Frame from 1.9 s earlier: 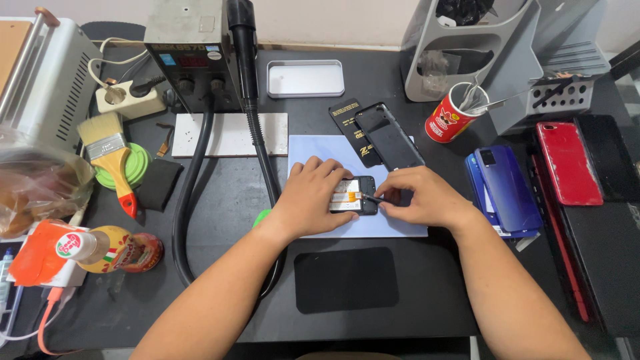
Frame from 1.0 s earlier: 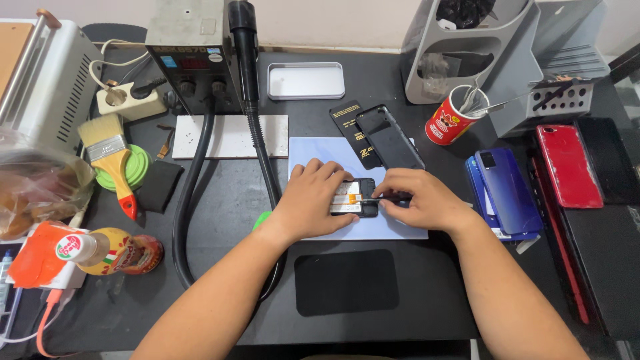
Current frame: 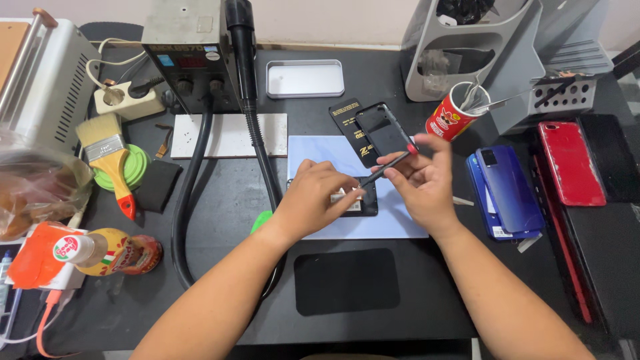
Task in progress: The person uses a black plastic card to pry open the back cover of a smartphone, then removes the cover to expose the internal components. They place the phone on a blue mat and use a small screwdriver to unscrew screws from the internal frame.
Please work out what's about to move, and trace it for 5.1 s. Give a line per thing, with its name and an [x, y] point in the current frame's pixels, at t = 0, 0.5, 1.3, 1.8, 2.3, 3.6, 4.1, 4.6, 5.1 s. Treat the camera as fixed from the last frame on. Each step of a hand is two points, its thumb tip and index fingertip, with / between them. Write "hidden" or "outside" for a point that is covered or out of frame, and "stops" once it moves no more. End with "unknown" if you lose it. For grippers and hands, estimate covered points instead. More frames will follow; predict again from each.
small black screwdriver with red cap: [386, 166] [398, 178] [394, 181] [386, 183] stops
left hand: [362, 202]/[356, 189] [357, 217]/[359, 183] stops
right hand: [389, 174]/[414, 142] [393, 173]/[414, 155] [385, 178]/[407, 160] [379, 188]/[391, 171] [379, 189]/[386, 170] [380, 190]/[392, 168] [375, 196]/[385, 161] [372, 194]/[382, 160] [376, 192]/[381, 166]

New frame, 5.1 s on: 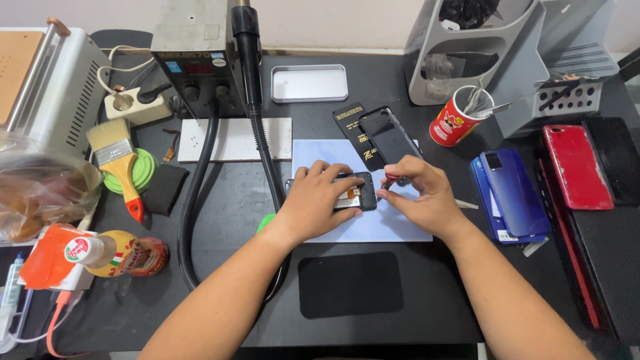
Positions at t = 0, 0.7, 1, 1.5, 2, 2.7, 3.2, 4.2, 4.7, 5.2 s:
left hand: [358, 216]/[360, 184] [358, 216]/[360, 184] [357, 217]/[361, 184] [358, 217]/[360, 185] [359, 219]/[361, 187] [355, 219]/[358, 188] [355, 221]/[360, 189] [356, 220]/[360, 189] [354, 221]/[359, 188] [362, 223]/[364, 201]
right hand: [380, 196]/[385, 170] [385, 197]/[388, 176] [394, 182]/[394, 168] [383, 189]/[387, 176] [384, 184]/[389, 166] [376, 196]/[382, 182] [381, 201]/[392, 184] [383, 202]/[396, 186] [382, 201]/[395, 184] [381, 201]/[395, 179]

